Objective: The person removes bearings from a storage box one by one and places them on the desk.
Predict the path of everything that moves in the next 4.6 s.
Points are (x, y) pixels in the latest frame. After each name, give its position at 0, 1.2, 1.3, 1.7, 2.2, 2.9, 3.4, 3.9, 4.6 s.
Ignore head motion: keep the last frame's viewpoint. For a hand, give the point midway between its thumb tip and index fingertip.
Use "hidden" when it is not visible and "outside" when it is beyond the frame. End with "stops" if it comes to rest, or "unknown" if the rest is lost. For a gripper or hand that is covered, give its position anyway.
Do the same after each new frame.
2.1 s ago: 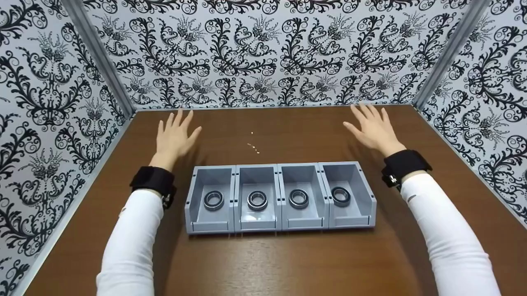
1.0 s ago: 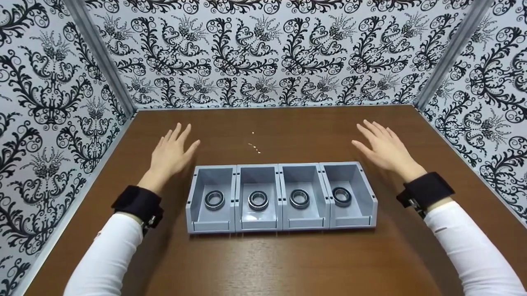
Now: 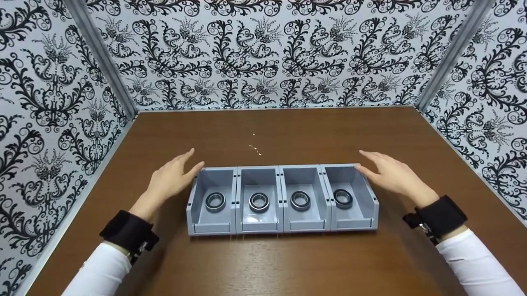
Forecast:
left hand: (200, 157) (200, 192) (200, 193) (198, 195) (197, 198) (196, 197) (195, 196) (196, 195) (199, 188)
right hand: (359, 160) (361, 185) (361, 186) (365, 192) (370, 193) (370, 192) (370, 191) (370, 190) (369, 185)

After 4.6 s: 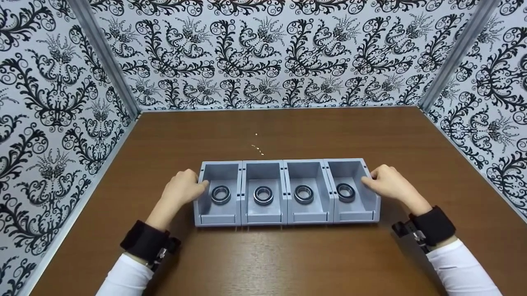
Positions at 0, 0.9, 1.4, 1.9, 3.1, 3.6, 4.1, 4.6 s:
gray four-compartment storage box: (287, 192) (288, 184) (288, 180) (287, 175) (289, 165) (288, 162) stops
black and silver ring bearing: (346, 192) (345, 185) (344, 180) (343, 176) (341, 166) (341, 164) (340, 161) (339, 160)
left hand: (202, 188) (205, 180) (207, 176) (208, 171) (212, 161) (213, 159) (214, 156) (214, 154)
right hand: (372, 185) (371, 177) (370, 172) (368, 167) (365, 159) (364, 155) (363, 153) (360, 153)

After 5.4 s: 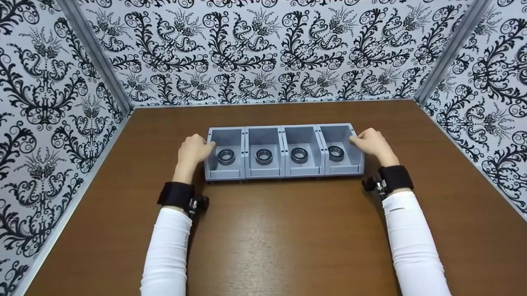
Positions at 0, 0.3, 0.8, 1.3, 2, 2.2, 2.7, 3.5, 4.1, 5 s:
right hand: (359, 145) (357, 145) (353, 145) (356, 141) (346, 139) (343, 142) (338, 146) (333, 151) stops

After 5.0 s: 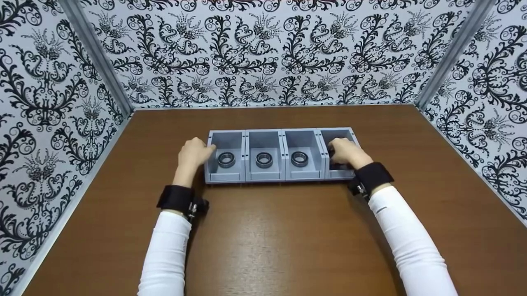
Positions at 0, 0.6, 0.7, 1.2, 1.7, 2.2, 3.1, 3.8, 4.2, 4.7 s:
black and silver ring bearing: (335, 152) (335, 152) (335, 152) (335, 151) (335, 150) (336, 147) (336, 143) stops

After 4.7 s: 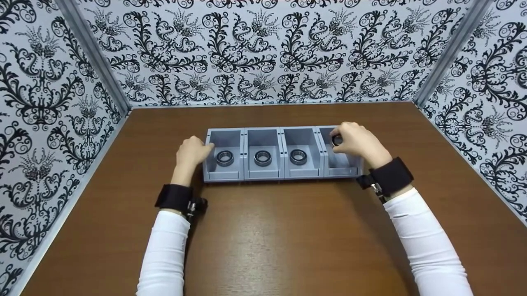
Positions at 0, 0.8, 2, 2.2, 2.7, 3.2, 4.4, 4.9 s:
black and silver ring bearing: (339, 141) (341, 148) (346, 160) (348, 162) (351, 169) (354, 177) (356, 197) (356, 204)
right hand: (335, 145) (337, 151) (343, 162) (344, 165) (347, 173) (350, 181) (351, 203) (352, 210)

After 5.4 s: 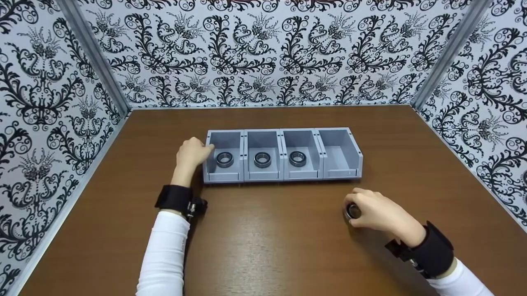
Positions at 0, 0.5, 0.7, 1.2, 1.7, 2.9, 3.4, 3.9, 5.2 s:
right hand: (351, 217) (350, 220) (350, 220) (349, 221) (349, 221) (346, 221) (349, 216) (345, 205) (326, 177)

